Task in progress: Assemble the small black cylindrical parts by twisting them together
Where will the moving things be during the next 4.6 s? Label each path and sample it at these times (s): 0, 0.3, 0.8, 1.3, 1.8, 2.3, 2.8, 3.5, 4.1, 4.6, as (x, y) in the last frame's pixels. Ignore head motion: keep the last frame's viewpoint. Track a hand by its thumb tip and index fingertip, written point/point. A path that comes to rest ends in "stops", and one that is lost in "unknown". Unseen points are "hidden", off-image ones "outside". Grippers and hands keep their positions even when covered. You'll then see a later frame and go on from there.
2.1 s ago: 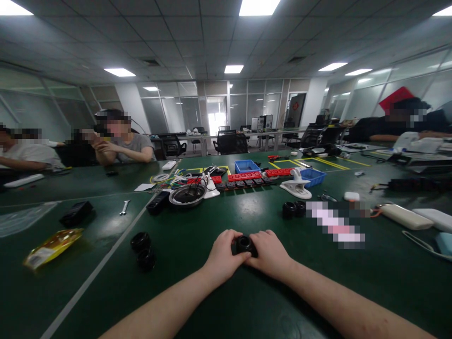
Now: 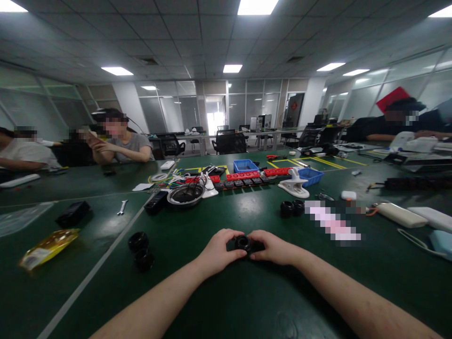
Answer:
left hand: (245, 253)/(247, 236) (245, 250)/(240, 235) (246, 257)/(248, 239) (244, 254)/(245, 237) (244, 252)/(241, 237) (249, 261)/(251, 244) (246, 258)/(249, 240) (244, 255)/(246, 238) stops
right hand: (252, 260)/(247, 247) (241, 256)/(249, 247) (250, 259)/(249, 248) (248, 261)/(244, 247) (239, 259)/(248, 248) (252, 267)/(252, 253) (251, 266)/(245, 248) (249, 261)/(244, 246) (242, 260)/(246, 241) (244, 257)/(251, 248)

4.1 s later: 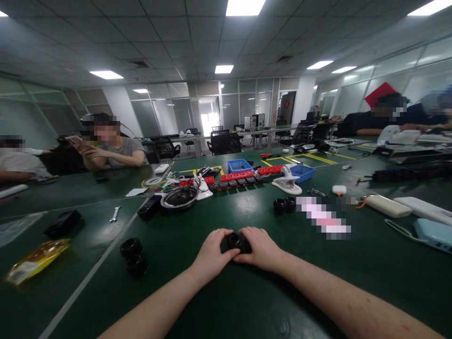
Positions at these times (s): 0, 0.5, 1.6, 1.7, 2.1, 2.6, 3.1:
right hand: (235, 260)/(239, 240) (238, 256)/(244, 247) (244, 263)/(240, 246) (246, 260)/(243, 248) (236, 262)/(243, 245) (239, 260)/(245, 249) (245, 259)/(244, 250)

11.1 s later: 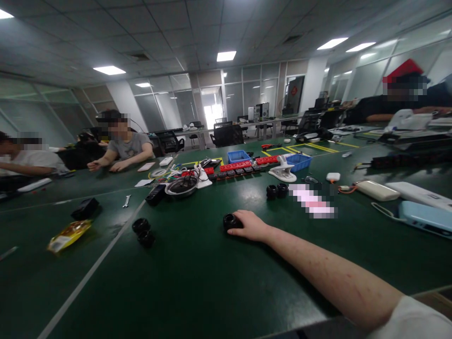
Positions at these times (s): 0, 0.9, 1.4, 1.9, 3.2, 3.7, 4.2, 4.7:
black threaded ring nut: (230, 222) (233, 208) (225, 198) (214, 195) (212, 203) (213, 204) (211, 203) (223, 196)
right hand: (228, 233)/(232, 223) (232, 237)/(230, 219) (234, 236)/(232, 224) (225, 236)/(230, 221) (229, 234)/(232, 224) (233, 236)/(233, 226) (224, 236)/(224, 207) (233, 216)/(233, 202)

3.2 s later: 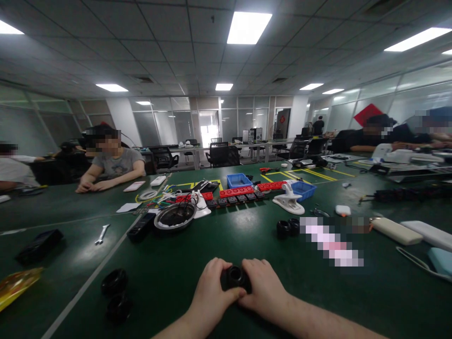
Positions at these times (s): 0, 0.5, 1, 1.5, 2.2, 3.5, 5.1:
black threaded ring nut: (235, 276) (242, 286) (242, 289) (257, 272) (237, 290) (237, 290) (308, 229)
black threaded cylindrical body: (235, 282) (238, 287) (235, 284) (231, 277) (237, 283) (308, 241) (303, 239)
left hand: (239, 290)/(233, 273) (240, 297)/(241, 273) (241, 295)/(233, 265) (238, 289)/(228, 274) (233, 305)/(226, 296) (223, 271)/(216, 246) (233, 289)/(232, 252)
right hand: (239, 296)/(243, 279) (247, 302)/(245, 284) (239, 309)/(233, 255) (246, 269)/(245, 247) (237, 304)/(239, 277) (306, 248)/(313, 234) (308, 234)/(305, 222)

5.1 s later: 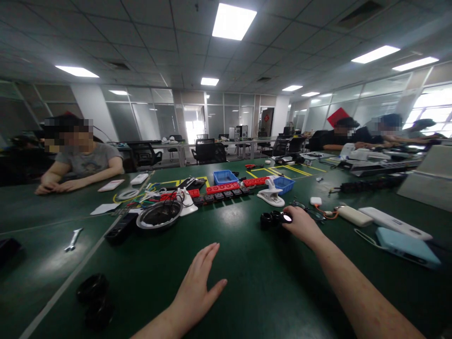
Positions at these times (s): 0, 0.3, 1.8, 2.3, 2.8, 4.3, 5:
black threaded ring nut: (92, 289) (92, 289) (92, 289) (127, 268) (153, 254) (207, 290) (202, 288)
left hand: (220, 278)/(218, 245) (220, 279)/(221, 247) (63, 279)/(57, 263) unknown
right hand: (286, 223)/(284, 213) (278, 222)/(282, 212) (220, 308)/(210, 296) (219, 317)/(213, 294) (221, 310)/(213, 291) (224, 280)/(219, 269) (225, 300)/(214, 280)

